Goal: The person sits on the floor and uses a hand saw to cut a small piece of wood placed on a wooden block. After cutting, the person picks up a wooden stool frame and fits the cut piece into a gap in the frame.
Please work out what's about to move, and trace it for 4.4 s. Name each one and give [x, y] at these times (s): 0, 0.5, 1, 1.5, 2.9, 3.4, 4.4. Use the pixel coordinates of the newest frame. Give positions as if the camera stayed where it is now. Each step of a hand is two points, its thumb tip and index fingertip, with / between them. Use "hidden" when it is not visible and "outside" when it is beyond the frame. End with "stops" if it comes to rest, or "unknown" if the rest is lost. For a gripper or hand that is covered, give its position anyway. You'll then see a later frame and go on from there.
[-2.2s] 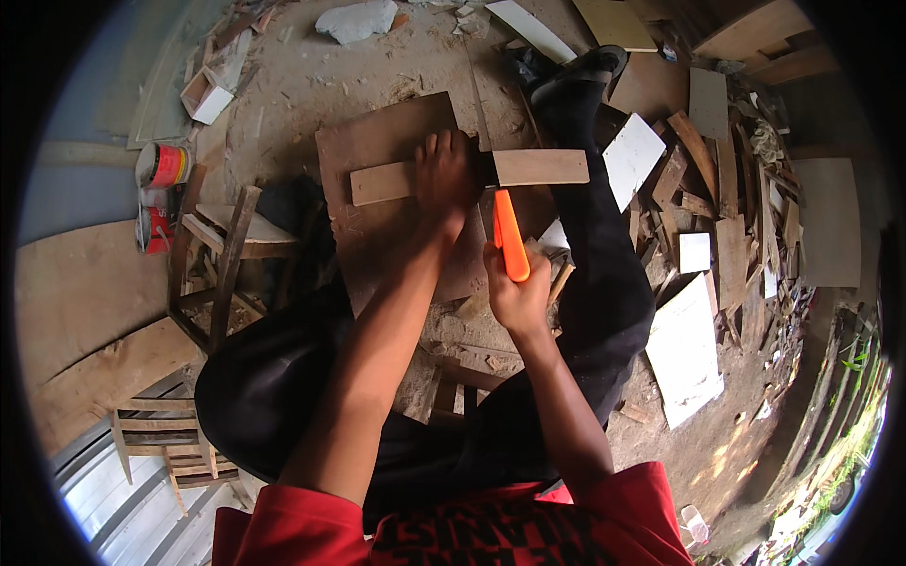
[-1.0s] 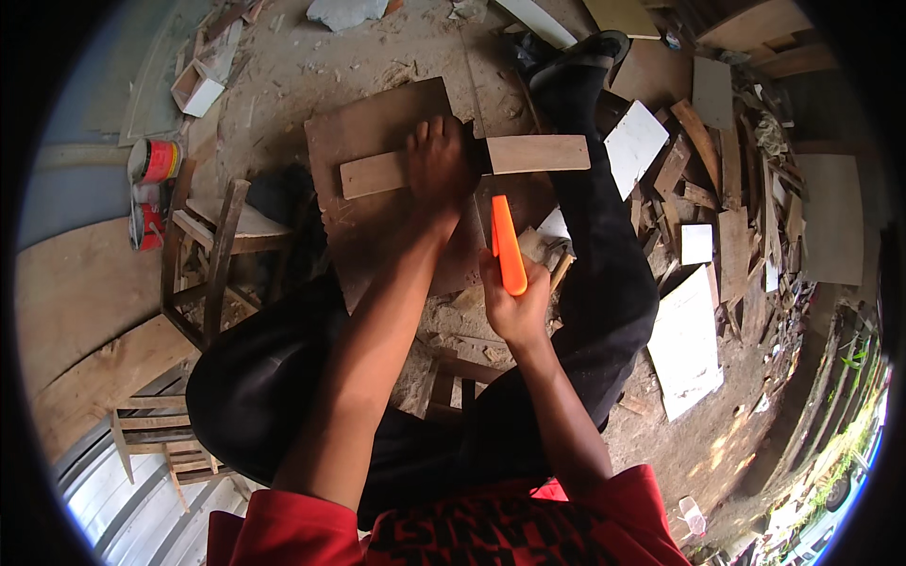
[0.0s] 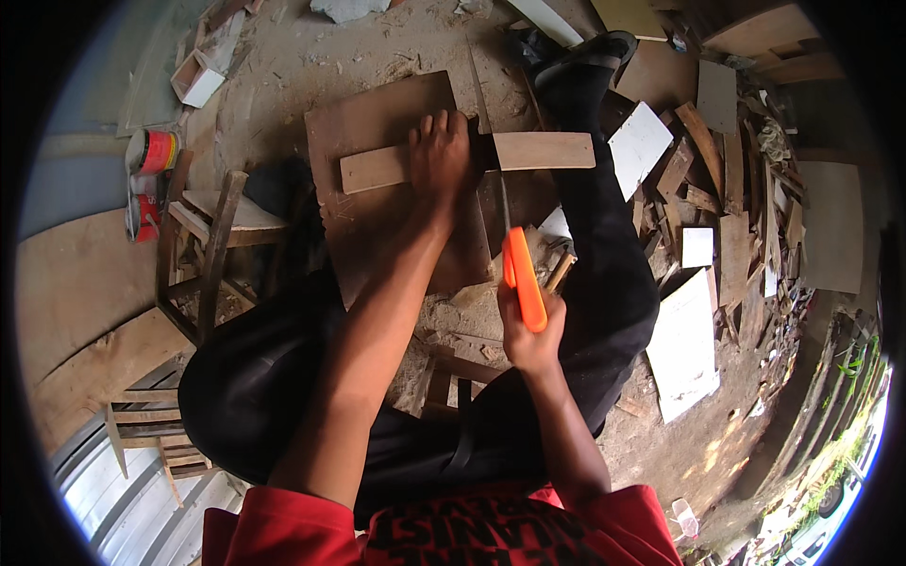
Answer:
hand saw with orange handle: [512, 229] [506, 287] [507, 315] [504, 295] [513, 230] [481, 107] [529, 301]
left hand: [466, 132]/[458, 126] [458, 129]/[453, 126] [458, 133]/[457, 128] [467, 128]/[457, 128] [466, 124]/[450, 116] [470, 126]/[454, 123] [461, 110]/[447, 115]
right hand: [502, 296]/[503, 309] [496, 361]/[500, 370] [496, 388]/[502, 395] [490, 369]/[493, 379] [504, 319]/[517, 315] [479, 168]/[488, 172] [523, 371]/[528, 372]

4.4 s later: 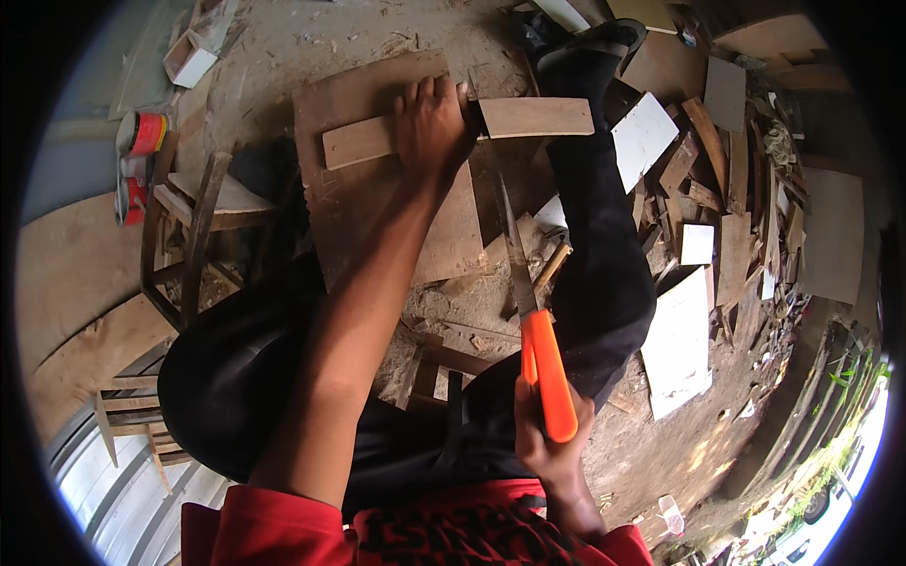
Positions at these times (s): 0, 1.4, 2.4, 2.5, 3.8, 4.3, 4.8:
hand saw with orange handle: [527, 294] [504, 175] [485, 302] [482, 302] [495, 333] [488, 227] [493, 210]
narrow light wooden plank: [459, 125] [460, 115] [463, 142] [457, 142] [457, 167] [456, 164] [457, 154]
left hand: [465, 89]/[449, 93] [451, 94]/[450, 82] [437, 136]/[447, 109] [430, 149]/[442, 116] [444, 188]/[453, 146] [463, 192]/[457, 145] [455, 180]/[458, 139]
right hand: [517, 369]/[522, 370] [485, 246]/[491, 260] [471, 392]/[470, 375] [466, 399]/[466, 380] [479, 391]/[485, 405] [471, 292]/[476, 303] [481, 286]/[482, 286]

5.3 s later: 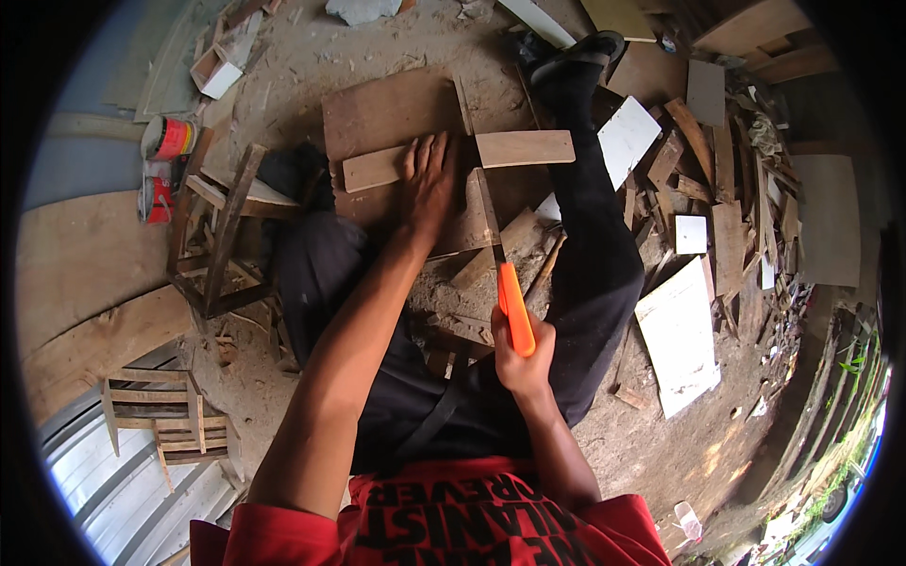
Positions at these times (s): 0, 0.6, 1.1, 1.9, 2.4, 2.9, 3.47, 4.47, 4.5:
hand saw with orange handle: [500, 255] [502, 283] [504, 280] [495, 269] [493, 217] [505, 314] [498, 296] [485, 183] [485, 192]
left hand: [449, 170]/[453, 136] [448, 175]/[454, 136] [455, 179]/[471, 147] [452, 135]/[448, 128] [443, 135]/[443, 131] [453, 122]/[446, 128] [449, 127]/[442, 133] [441, 130]/[437, 133] [439, 129]/[435, 133]
right hand: [492, 315]/[496, 325] [491, 343]/[495, 352] [488, 332]/[489, 347] [485, 325]/[496, 320] [488, 264]/[501, 258] [503, 363]/[513, 355] [494, 352]/[508, 343] [474, 224]/[489, 223] [474, 242]/[489, 239]

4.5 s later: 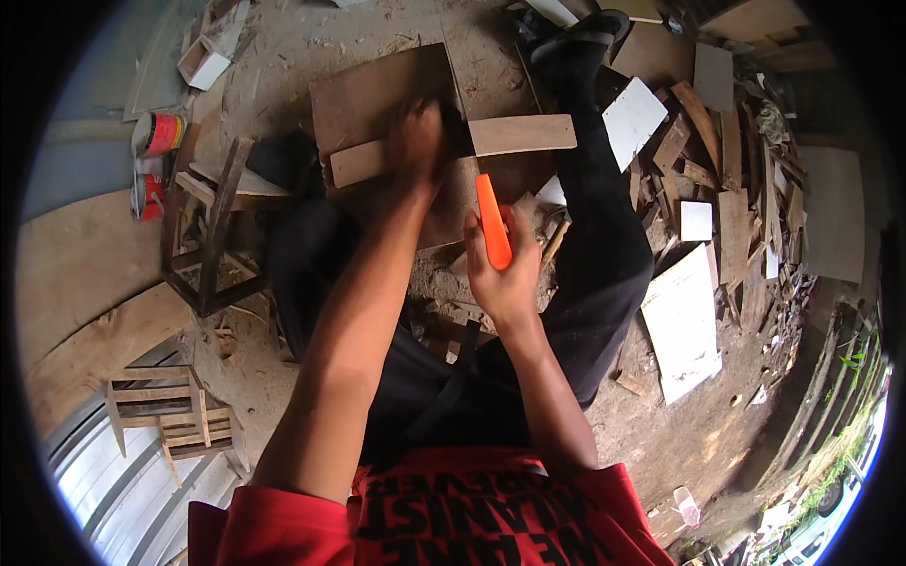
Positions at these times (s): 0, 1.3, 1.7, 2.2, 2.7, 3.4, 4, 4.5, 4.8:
hand saw with orange handle: [483, 177] [479, 137] [477, 139] [502, 303] [479, 146] [503, 231] [499, 219] [508, 247] [500, 213]
right hand: [471, 230]/[488, 225] [476, 187]/[486, 177] [472, 188]/[481, 179] [493, 358]/[509, 348] [479, 196]/[487, 190] [495, 284]/[504, 285] [496, 272]/[504, 271] [505, 301]/[514, 295] [497, 267]/[509, 262]

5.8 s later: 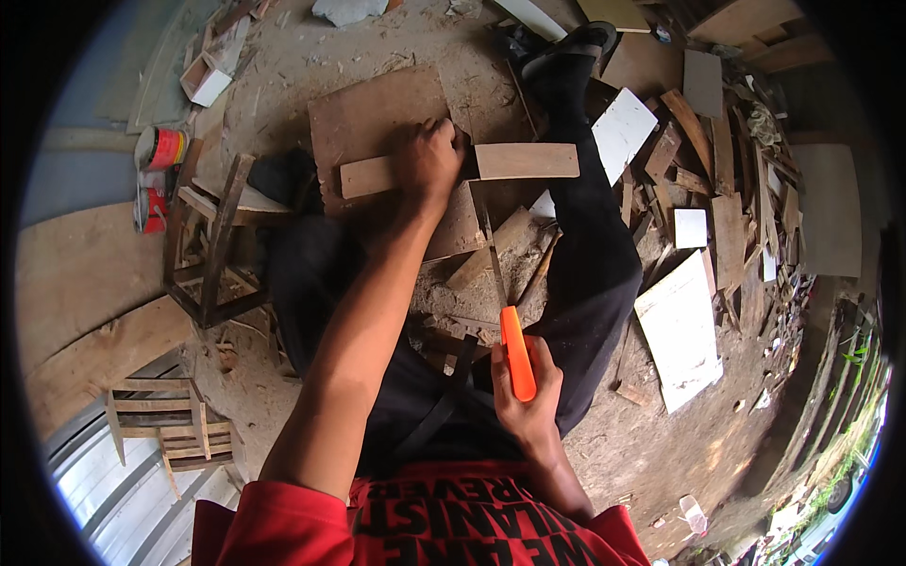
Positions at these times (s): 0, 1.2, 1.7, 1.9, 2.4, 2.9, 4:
hand saw with orange handle: [503, 291] [509, 279] [494, 145] [503, 234] [498, 153] [525, 325] [498, 145]
narrow light wooden plank: [460, 164] [469, 174] [475, 175] stops
left hand: [458, 133]/[448, 136] [467, 141]/[460, 140] [479, 148]/[469, 146] [468, 145]/[459, 140] [480, 152]/[471, 150] [469, 141]/[461, 143] [472, 149]/[467, 146]
right hand: [498, 349]/[511, 343] [504, 333]/[520, 324] [487, 185]/[499, 189] [498, 284]/[509, 281] [498, 196]/[508, 201] [520, 387]/[533, 377] [495, 179]/[507, 187]

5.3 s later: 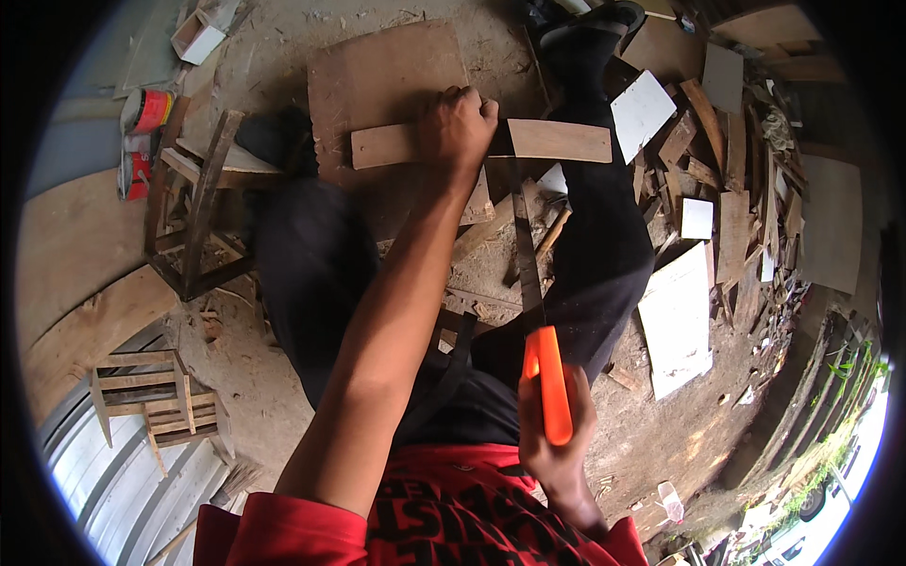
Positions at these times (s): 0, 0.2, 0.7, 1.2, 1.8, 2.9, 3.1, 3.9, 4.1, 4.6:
hand saw with orange handle: [535, 308] [536, 236] [531, 255] [522, 102] [534, 284] [580, 203] [582, 194] [568, 200] [563, 201] [558, 200]
narrow light wooden plank: [483, 139] [481, 141] [487, 141] [484, 143] [482, 136] [484, 124] [481, 133] [466, 107] [464, 100] [472, 110]
left hand: [485, 104]/[471, 104] [486, 112]/[475, 113] [486, 104]/[471, 106] [491, 114]/[485, 114] [488, 104]/[474, 108] [489, 108]/[478, 93] [482, 149]/[478, 106] [466, 109]/[457, 96] [463, 99]/[452, 87] [474, 117]/[462, 101]
right hand: [523, 373]/[541, 364] [527, 287]/[542, 281] [515, 309]/[526, 302] [513, 114]/[521, 136] [526, 340]/[543, 332] [553, 263]/[556, 262] [558, 251]/[560, 248] [539, 253]/[545, 250] [537, 256]/[544, 251] [532, 253]/[540, 248]

